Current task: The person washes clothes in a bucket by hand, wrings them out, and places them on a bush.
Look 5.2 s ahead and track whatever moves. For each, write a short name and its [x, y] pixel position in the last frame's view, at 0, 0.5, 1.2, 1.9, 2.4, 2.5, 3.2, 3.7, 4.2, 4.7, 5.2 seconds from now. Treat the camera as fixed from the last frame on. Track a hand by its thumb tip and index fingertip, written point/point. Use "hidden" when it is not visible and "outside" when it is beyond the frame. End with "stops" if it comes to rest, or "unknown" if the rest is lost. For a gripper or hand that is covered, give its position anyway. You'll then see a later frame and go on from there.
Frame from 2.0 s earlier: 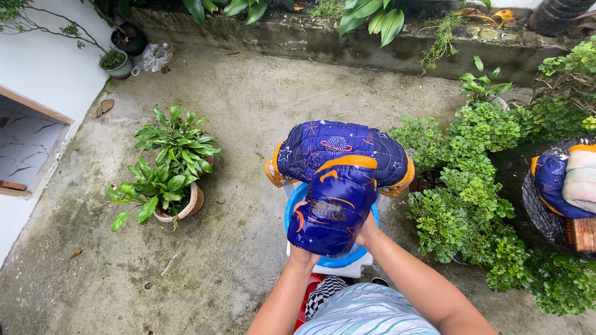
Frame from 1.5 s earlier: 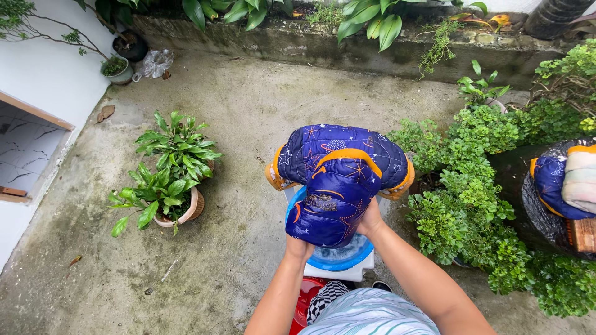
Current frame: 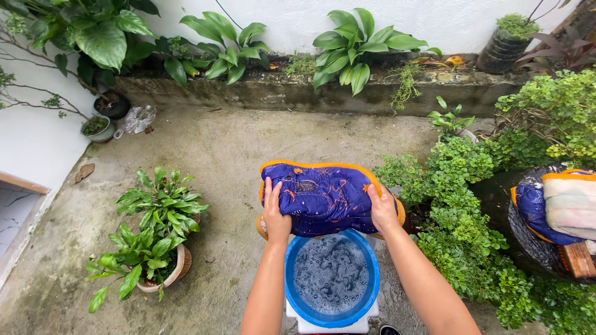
cream padded cloth with orange trim: [571, 205] [571, 205] [571, 205] [571, 205] [571, 205] [571, 205] [563, 211] [567, 209] [585, 203] outside [578, 205]
smaller navy cloth with orange trim: [532, 207] [532, 207] [532, 207] [532, 207] [532, 207] [532, 207] [532, 207] [532, 207] [532, 207] [559, 188] [528, 190]
left hand: [286, 204]/[280, 183] [305, 224]/[315, 205] [335, 239]/[326, 208] [446, 255]/[436, 214] [565, 255]/[534, 222] [572, 244]/[534, 218] [562, 218]/[525, 215] [567, 212]/[533, 205] [584, 209]/[554, 198] outside/[591, 187] outside/[587, 191]
right hand: [371, 186]/[365, 181] [388, 200]/[386, 198] [359, 219]/[376, 196] [475, 258]/[489, 240] [586, 265]/outside [585, 260]/outside [584, 246]/outside [579, 247]/[592, 244] [571, 249]/[591, 241] [554, 257]/[578, 247] outside/[592, 247]

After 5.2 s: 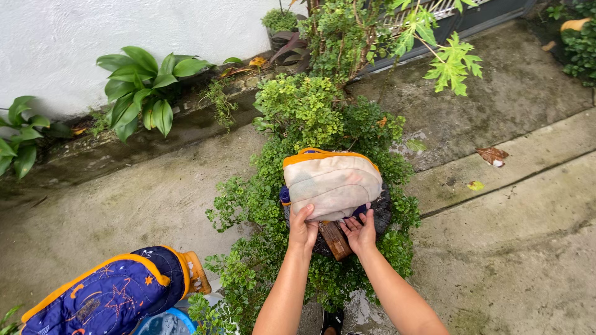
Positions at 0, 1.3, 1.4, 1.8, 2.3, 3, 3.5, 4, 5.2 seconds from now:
cream padded cloth with orange trim: [332, 185] [302, 201] [292, 216] [191, 329] outside outside outside outside outside
smaller navy cloth with orange trim: [287, 194] [272, 168] [264, 175] [177, 267] outside outside outside outside outside
left hand: [311, 206]/[303, 189] [274, 238]/[269, 206] [261, 257]/[258, 220] outside outside outside outside outside outside
right hand: [368, 208]/[359, 212] [341, 185]/[330, 176] [328, 191]/[316, 182] [237, 261]/[224, 251] outside outside outside outside/[174, 329] outside/[161, 320]

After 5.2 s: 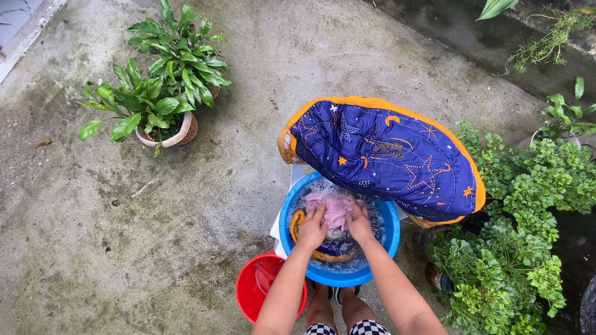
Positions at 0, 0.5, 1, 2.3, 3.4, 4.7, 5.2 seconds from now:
cream padded cloth with orange trim: [333, 233] [329, 225] [335, 239] [335, 239] [335, 239] [330, 214] [328, 209]
pink cloth: [332, 208] [332, 213] [332, 218] [343, 223] [355, 202] [391, 150] [391, 150]
left hand: [327, 222]/[322, 202] [323, 229]/[324, 224] [297, 226]/[300, 216] [337, 238]/[326, 211] [368, 190]/[357, 175] [328, 239]/[321, 209] [321, 229]/[327, 217]
right hand: [346, 212]/[351, 192] [338, 228]/[339, 221] [364, 218]/[364, 214] [357, 230]/[360, 221] [346, 224]/[351, 197] [336, 221]/[338, 204] [341, 220]/[341, 193]

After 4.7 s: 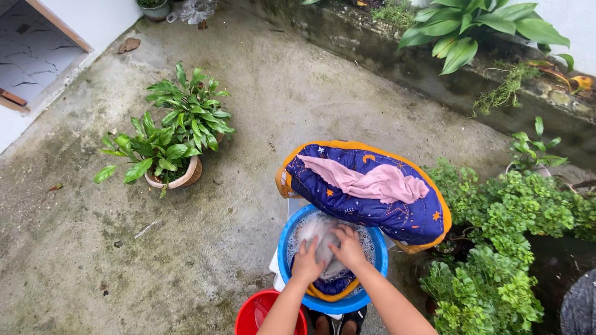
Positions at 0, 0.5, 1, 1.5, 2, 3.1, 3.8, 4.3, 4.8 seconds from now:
cream padded cloth with orange trim: [323, 240] [323, 237] [325, 242] [325, 244] [326, 254] [324, 250] [328, 262] [321, 244] [330, 256]
smaller navy cloth with orange trim: [332, 285] [330, 274] [323, 274] [334, 277] stops
left hand: [323, 263]/[315, 236] [316, 256]/[322, 245] [315, 250]/[309, 238] [310, 253]/[315, 230] [320, 268]/[311, 240] [301, 262]/[300, 237] [316, 263]/[318, 252] [308, 238]/[299, 227] [321, 256]/[317, 235]
right hand: [329, 246]/[330, 230] [335, 246]/[333, 221] [330, 249]/[339, 238] [333, 255]/[341, 254] [327, 265]/[324, 236] [343, 254]/[340, 239] [341, 272]/[336, 255] [337, 252]/[335, 240] [344, 284]/[336, 238]

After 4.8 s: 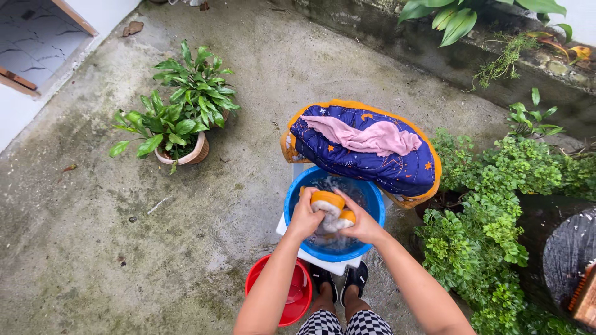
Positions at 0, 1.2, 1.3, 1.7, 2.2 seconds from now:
cream padded cloth with orange trim: [331, 210] [306, 199] [306, 200] [324, 199] [350, 187]
left hand: [322, 212]/[318, 193] [284, 201]/[276, 193] [287, 206]/[275, 191] [291, 205]/[300, 193] [334, 224]/[309, 175]
right hand: [343, 233]/[336, 193] [356, 208]/[340, 211] [353, 206]/[327, 215] [352, 186]/[331, 183] [373, 176]/[354, 169]

